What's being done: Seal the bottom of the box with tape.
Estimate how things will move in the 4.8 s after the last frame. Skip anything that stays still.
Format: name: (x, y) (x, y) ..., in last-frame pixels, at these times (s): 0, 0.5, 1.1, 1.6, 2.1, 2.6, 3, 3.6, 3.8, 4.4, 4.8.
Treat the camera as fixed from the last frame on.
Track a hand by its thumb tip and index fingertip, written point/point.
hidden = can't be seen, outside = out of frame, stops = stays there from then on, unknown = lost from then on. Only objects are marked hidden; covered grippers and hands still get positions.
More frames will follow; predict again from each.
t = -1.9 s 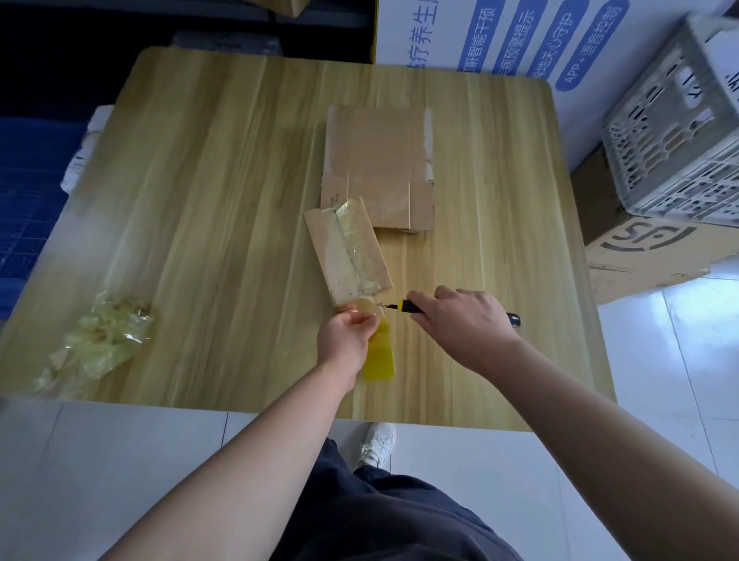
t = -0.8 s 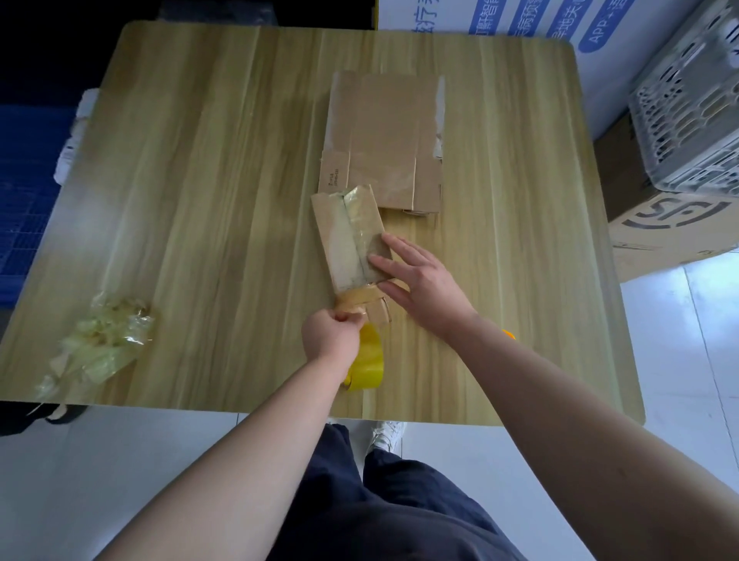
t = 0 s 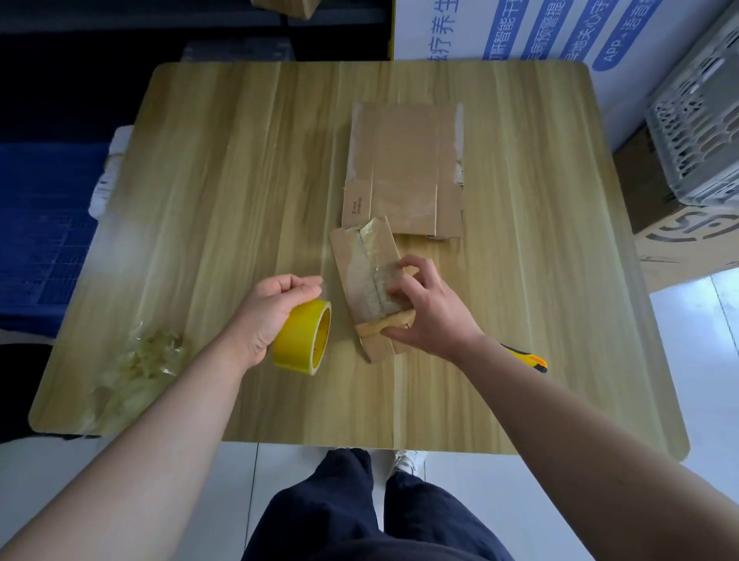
small taped cardboard box: (373, 281) (396, 336) (392, 337) (392, 338) (392, 338) (392, 338) (392, 338) (392, 338) (392, 335) (388, 341) (364, 333)
yellow tape roll: (301, 337) (325, 368) (324, 326) (337, 277) (438, 257) (492, 280) (488, 277) (477, 287) (470, 292) (456, 307) (435, 325)
left hand: (321, 290)/(318, 295) (359, 325)/(349, 328) (360, 284)/(351, 289) (357, 223)/(357, 223) (344, 194)/(333, 200) (364, 262)/(356, 257) (367, 259)/(360, 260) (365, 270)/(358, 274) (361, 268)/(341, 273) (367, 281)/(363, 266) (399, 317)/(352, 261)
right hand: (385, 334)/(396, 295) (408, 327)/(427, 276) (401, 339)/(427, 269) (415, 286)/(427, 264) (430, 251)/(454, 272) (469, 268)/(500, 278) (467, 269)/(496, 278) (456, 281)/(482, 288) (453, 285)/(480, 294) (442, 295)/(464, 311) (428, 311)/(450, 332)

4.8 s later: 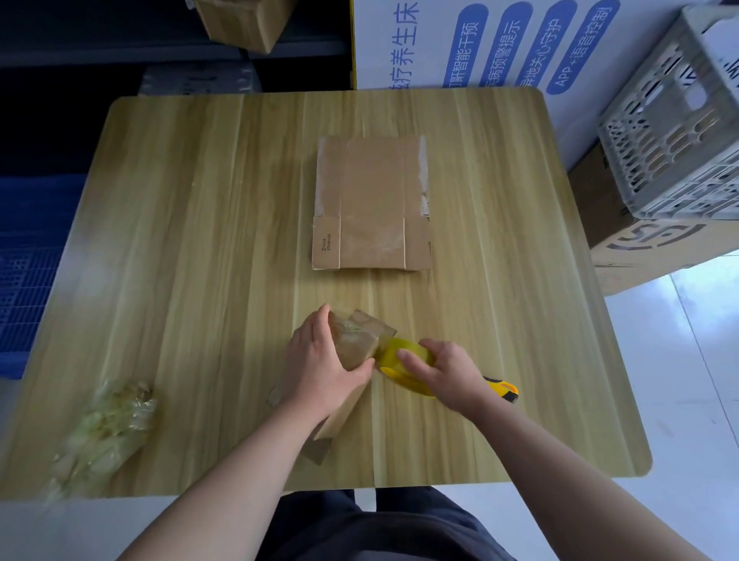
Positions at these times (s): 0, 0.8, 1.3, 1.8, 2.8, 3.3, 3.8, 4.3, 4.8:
small taped cardboard box: (338, 376) (324, 369) (319, 363) (277, 365) (277, 346) (277, 335) (281, 325) (283, 296) (286, 293)
yellow tape roll: (406, 364) (396, 379) (386, 382) (372, 394) (346, 407) (334, 408) (320, 409) (314, 381) (317, 375)
yellow and black utility knife: (485, 386) (485, 386) (485, 386) (485, 386) (431, 374) (399, 364) (389, 362) (400, 343) (401, 331)
left hand: (372, 358)/(322, 304) (368, 346)/(324, 288) (361, 336)/(324, 279) (321, 384)/(329, 388) (341, 371)/(337, 373) (338, 360)/(334, 366) (328, 362)/(323, 362) (318, 322)/(321, 340) (318, 294)/(323, 338)
right hand: (399, 351)/(422, 371) (390, 369)/(410, 385) (382, 367)/(397, 384) (377, 375)/(385, 391) (427, 377)/(423, 357) (376, 353)/(385, 351) (381, 350)/(378, 353) (378, 326)/(387, 331) (387, 317)/(389, 321)

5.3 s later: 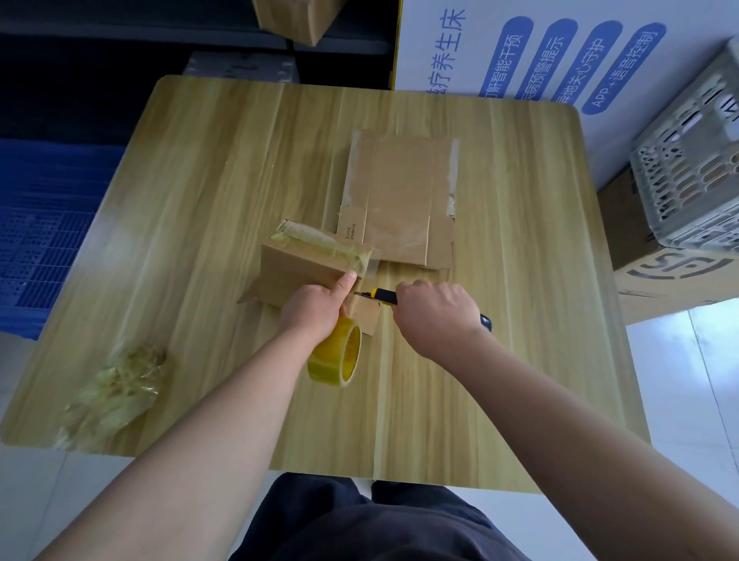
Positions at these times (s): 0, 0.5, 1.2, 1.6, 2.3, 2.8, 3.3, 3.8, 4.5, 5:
small taped cardboard box: (312, 267) (317, 269) (309, 286) (306, 290) (301, 299) (317, 300) (329, 279) (318, 290) (305, 306) (299, 307)
yellow tape roll: (335, 352) (331, 353) (295, 373) (291, 353) (307, 397) (324, 376) stops
yellow and black utility knife: (425, 308) (441, 346) (449, 352) stops
left hand: (351, 269)/(341, 313) (355, 297)/(342, 319) (322, 354)/(311, 347) (307, 362)/(292, 344) (304, 365)/(319, 351) (298, 332)/(297, 253) (324, 309)/(317, 242) (322, 242)/(304, 245) (306, 243)/(300, 243) (294, 241)/(315, 246)
right hand: (415, 300)/(410, 307) (441, 356)/(435, 330) (365, 294)/(345, 276) (363, 304)/(340, 288) (351, 320)/(334, 314) (349, 326)/(339, 306) (380, 305)/(358, 277) (364, 266)/(361, 265) (345, 267)/(345, 271) (353, 267)/(331, 262)

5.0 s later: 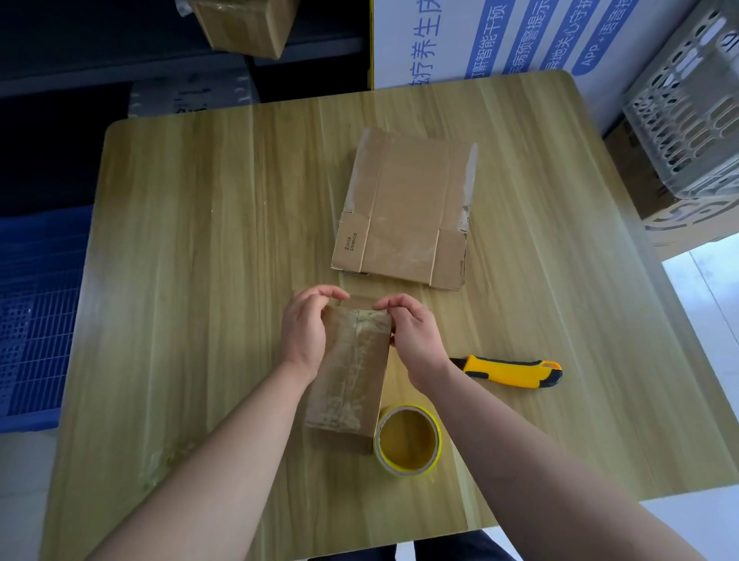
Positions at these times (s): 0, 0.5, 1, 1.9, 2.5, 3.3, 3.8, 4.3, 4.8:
small taped cardboard box: (350, 370) (347, 384) (346, 388) (339, 369) (337, 366) (336, 374) stops
yellow tape roll: (408, 438) (408, 438) (408, 438) (408, 438) (408, 438) (408, 438) (453, 450) (484, 480) (475, 484)
left hand: (325, 296)/(350, 297) (344, 316)/(344, 318) (353, 316)/(343, 321) (317, 349)/(286, 313) (316, 357)/(290, 325) (387, 492)/(385, 480) (450, 479)/(429, 468) (462, 475)/(436, 468) (414, 477)/(411, 482)
right hand: (395, 308)/(372, 310) (377, 324)/(371, 319) (358, 320)/(371, 329) (375, 331)/(383, 305) (377, 330)/(383, 309) (466, 447)/(424, 431) (457, 473)/(451, 450) (465, 491)/(472, 488) (476, 489)/(468, 468)

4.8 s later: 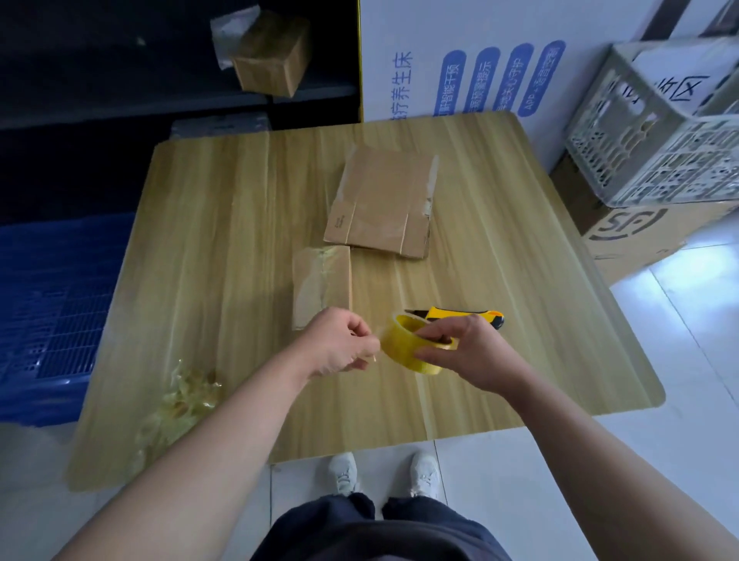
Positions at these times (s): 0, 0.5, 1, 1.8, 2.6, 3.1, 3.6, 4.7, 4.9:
yellow tape roll: (413, 344) (422, 369) (402, 349) (387, 315) (381, 323) (377, 326) (376, 325) (392, 324) (393, 325)
left hand: (374, 349)/(370, 346) (372, 340)/(391, 332) (365, 311)/(363, 320) (286, 323)/(285, 326) (289, 319)/(288, 327) (289, 321)/(291, 332) (285, 332)/(295, 319) (324, 305)/(313, 276) (327, 304)/(313, 275)
right hand: (416, 352)/(412, 340) (417, 336)/(409, 330) (406, 316)/(391, 327) (366, 316)/(398, 317) (363, 322)/(392, 324) (358, 324)/(384, 327) (358, 321)/(384, 326) (377, 322)/(401, 328) (383, 316)/(401, 326)

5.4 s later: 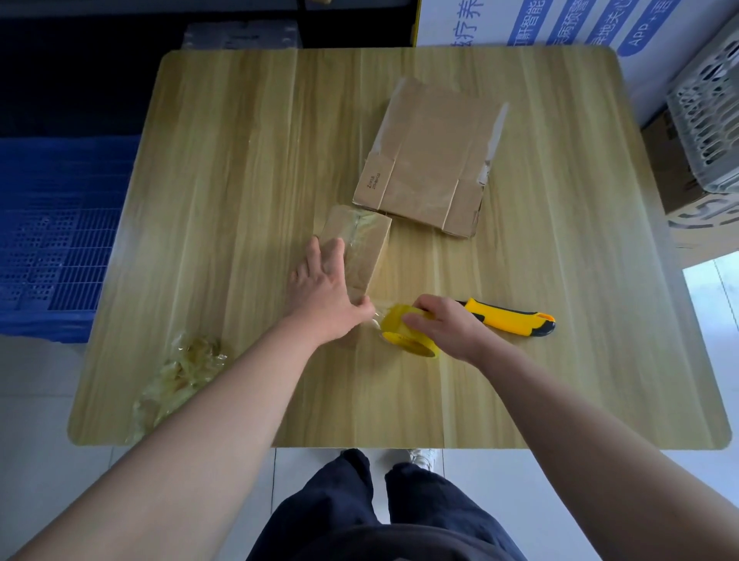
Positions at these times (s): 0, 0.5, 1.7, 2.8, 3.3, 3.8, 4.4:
small taped cardboard box: (351, 257) (330, 253) (330, 253) (330, 253) (321, 249) (307, 250) (306, 252)
yellow tape roll: (409, 330) (380, 340) (351, 333) (335, 339) (332, 344) (313, 369) (329, 355)
yellow and black utility knife: (502, 318) (502, 318) (441, 299) (434, 316) (459, 323) stops
left hand: (370, 296)/(339, 235) (341, 324)/(298, 321) (339, 304)/(333, 303) (341, 299)/(327, 306) (339, 308)/(328, 311) (318, 333)/(311, 338) (345, 344)/(320, 313)
right hand: (402, 314)/(415, 325) (386, 321)/(393, 338) (422, 293)/(402, 282) (429, 313)/(411, 297) (358, 284)/(344, 258) (329, 267)/(316, 248) (337, 268)/(318, 249)

